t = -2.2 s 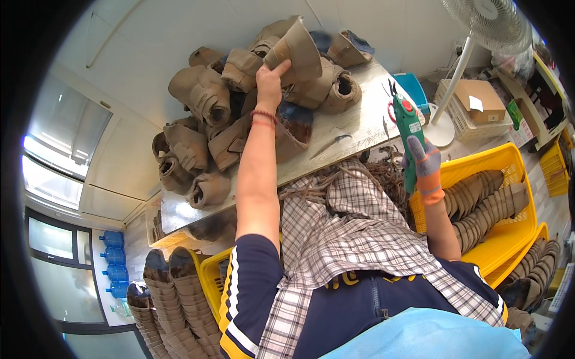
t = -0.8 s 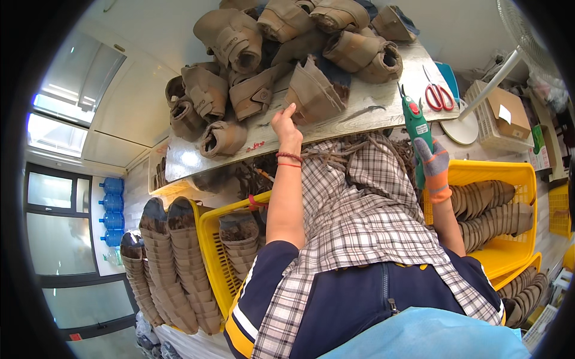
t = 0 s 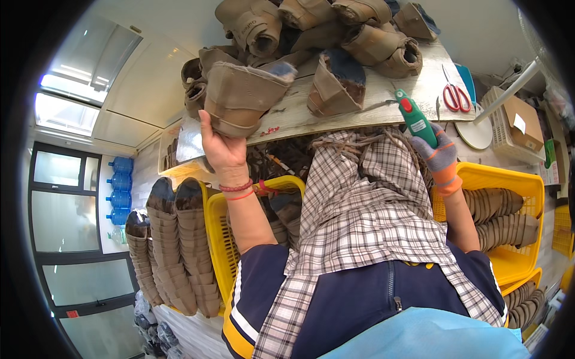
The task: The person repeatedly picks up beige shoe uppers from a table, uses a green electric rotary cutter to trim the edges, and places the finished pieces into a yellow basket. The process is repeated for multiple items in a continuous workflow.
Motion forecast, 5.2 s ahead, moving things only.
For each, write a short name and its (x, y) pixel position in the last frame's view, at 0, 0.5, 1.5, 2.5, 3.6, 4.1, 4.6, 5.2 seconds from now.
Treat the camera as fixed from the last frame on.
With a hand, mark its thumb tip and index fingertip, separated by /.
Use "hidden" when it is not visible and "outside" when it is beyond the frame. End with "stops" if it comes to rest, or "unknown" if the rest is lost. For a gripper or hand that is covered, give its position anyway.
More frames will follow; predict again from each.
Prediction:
green electric cutter: (416, 120) (410, 125) (407, 126) (404, 104) (420, 116) (423, 108) (458, 98) (449, 123)
beige shoe upper: (241, 97) (305, 99) (331, 84) (346, 57) (360, 68) (370, 75) (370, 49) hidden
left hand: (204, 113)/(215, 95) (249, 98)/(257, 90) (277, 77)/(289, 65) (344, 105)/(345, 92) (350, 124)/(353, 109) (357, 133)/(363, 117) (343, 92)/(338, 68) (299, 100)/(297, 103)
right hand: (411, 139)/(419, 124) (410, 147)/(425, 117) (406, 153)/(422, 117) (400, 129)/(408, 108) (419, 132)/(419, 128) (422, 124)/(420, 122) (458, 112)/(451, 117) (451, 132)/(446, 141)

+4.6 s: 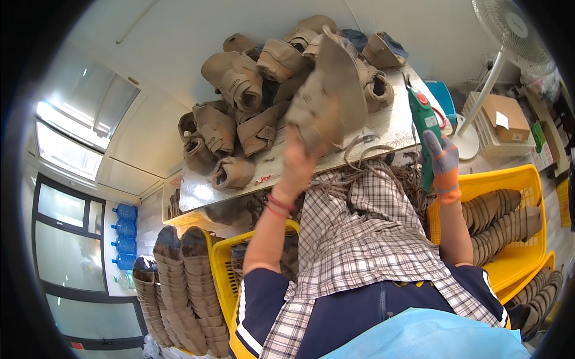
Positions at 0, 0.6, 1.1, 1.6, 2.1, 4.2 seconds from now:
green electric cutter: (425, 119) (423, 145) (399, 148) (375, 166) (373, 170) (364, 144)
beige shoe upper: hidden (315, 131) (297, 141) (299, 155) (307, 155) (308, 126)
left hand: (318, 138)/(310, 118) (286, 148)/(285, 152) (265, 140)/(270, 138) (268, 153)/(273, 152) (277, 153)/(282, 151) (324, 171)/(321, 163)
right hand: (427, 133)/(422, 139) (425, 154)/(423, 163) (396, 168)/(406, 150) (380, 183)/(385, 154) (380, 187)/(385, 157) (363, 165)/(370, 153)

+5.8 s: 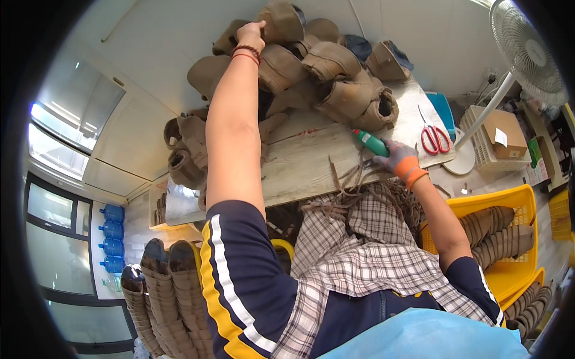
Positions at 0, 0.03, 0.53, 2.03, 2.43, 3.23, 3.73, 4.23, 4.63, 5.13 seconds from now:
green electric cutter: (373, 144) (379, 142) (393, 150) (407, 167) stops
beige shoe upper: (282, 23) (295, 25) hidden hidden hidden hidden hidden hidden hidden hidden
yellow plastic basket: (485, 238) (485, 238) (485, 238) (485, 238) (485, 238) (498, 267) (493, 259) (494, 263) (491, 274) (491, 274)
left hand: (267, 16)/(266, 21) (276, 18)/(272, 25) (325, 124)/(317, 111) (328, 208)/(339, 196) (356, 224)/(376, 217) (383, 238)/(395, 238) (392, 228)/(400, 227) (388, 227)/(397, 228) (383, 230)/(395, 232) (383, 238)/(394, 238)
right hand: (379, 158)/(388, 140) (380, 158)/(390, 140) (399, 164)/(410, 149) (447, 270)/(439, 273) (463, 284)/(454, 281) (470, 202)/(483, 224) (438, 232)/(460, 232) (427, 243)/(447, 239) (446, 274)/(436, 278) (445, 277)/(436, 282)

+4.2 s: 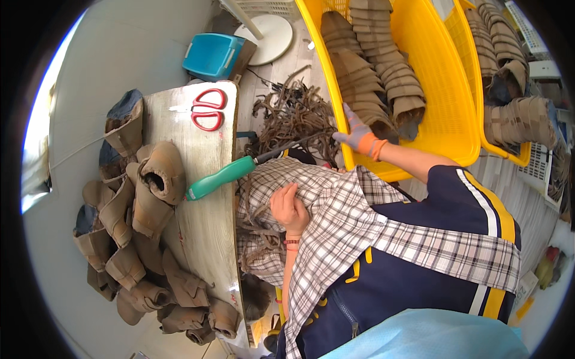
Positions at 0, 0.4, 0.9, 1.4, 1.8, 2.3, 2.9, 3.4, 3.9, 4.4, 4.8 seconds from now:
green electric cutter: (221, 178) (221, 178) (221, 178) (221, 178) (221, 178) (221, 178) (221, 178) (221, 178) (211, 155) (229, 161) (223, 187)
yellow plastic basket: (400, 81) (356, 80) stops
beige shoe upper: hidden hidden hidden (386, 124) (387, 118) (400, 105) (213, 277) (216, 271) (215, 266) (198, 295) (217, 351)
beige shoe upper: hidden hidden hidden (388, 135) (391, 130) (414, 110) (180, 314) (196, 290) (193, 290) (200, 327) (200, 327)
beige shoe upper: hidden hidden hidden (391, 147) (395, 144) (426, 116) (165, 282) (181, 267) (178, 270) (187, 310) (187, 310)
left hand: (291, 194)/(295, 185) (292, 201)/(297, 191) (298, 209)/(302, 200) (292, 204)/(295, 195) (291, 199)/(294, 191) (311, 180)/(314, 170) (238, 285)/(223, 277) (225, 281)/(213, 272) (216, 283)/(208, 270) (206, 296)/(223, 300) outside
right hand: (338, 133)/(346, 104) (390, 110)/(390, 121) (393, 111)/(394, 121) (405, 116)/(400, 126) (403, 114)/(406, 125) (429, 97)/(421, 95) (197, 273)/(201, 256) (170, 234)/(180, 234) (212, 164)/(215, 144) (231, 169)/(233, 154) (238, 190)/(223, 171)

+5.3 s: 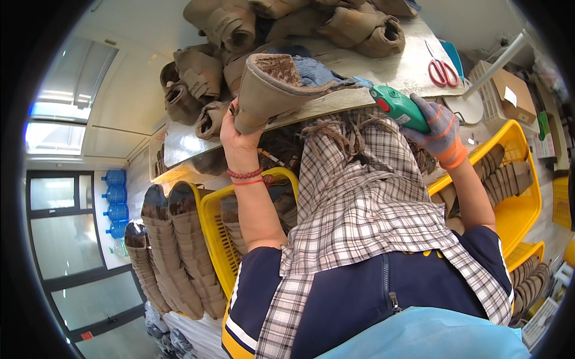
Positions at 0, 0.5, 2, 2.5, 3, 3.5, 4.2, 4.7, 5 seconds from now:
green electric cutter: (399, 109) (402, 114) (378, 85) (387, 72) (419, 109) (417, 118) (408, 109) (377, 104) (376, 105)
beige shoe upper: (274, 92) (298, 88) (299, 48) (321, 65) (175, 63) (181, 44) stops
beige shoe upper: (262, 86) (262, 86) (262, 86) (262, 86) (262, 86) (262, 86) (259, 74) (244, 101) (254, 93)
left hand: (233, 101)/(240, 89) (261, 93)/(269, 83) (321, 93)/(317, 82) (329, 116)/(325, 99) (163, 71)/(162, 68) (194, 83)/(197, 87) (271, 97)/(258, 85) (197, 116)/(206, 99) (204, 106)/(214, 89)
right hand: (404, 131)/(414, 96) (407, 136)/(416, 101) (374, 113)/(388, 79) (387, 95)/(390, 81) (415, 125)/(418, 119) (413, 131)/(415, 126) (406, 128)/(412, 114) (380, 125)/(391, 88) (381, 124)/(390, 87)

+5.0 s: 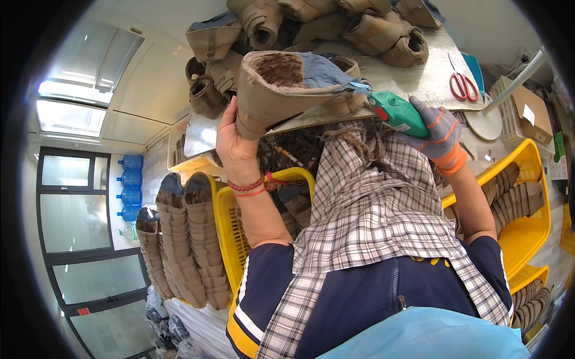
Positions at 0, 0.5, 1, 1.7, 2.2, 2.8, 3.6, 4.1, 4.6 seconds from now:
green electric cutter: (398, 114) (396, 119) (401, 118) (404, 107) (411, 100) (445, 101) (439, 128) (438, 132) (435, 127)
beige shoe upper: (280, 92) (306, 83) (324, 75) (328, 58) (342, 69) (303, 55) (208, 19) stops
beige shoe upper: (346, 72) (346, 72) (346, 72) (346, 72) (346, 72) (346, 72) (346, 72) (319, 79) (315, 80)
left hand: (229, 100)/(240, 85) (259, 83)/(274, 70) (310, 97)/(302, 73) (347, 114)/(342, 96) (350, 126)/(347, 107) (320, 115)/(308, 96) (295, 97)/(300, 98) (312, 102)/(313, 96) (293, 84)/(304, 88)
right hand: (402, 133)/(413, 98) (399, 141)/(410, 104) (393, 146)/(409, 112) (398, 133)/(407, 114) (406, 123)/(412, 106) (441, 118)/(440, 115) (435, 141)/(438, 139) (433, 146)/(436, 142) (429, 141)/(435, 133)

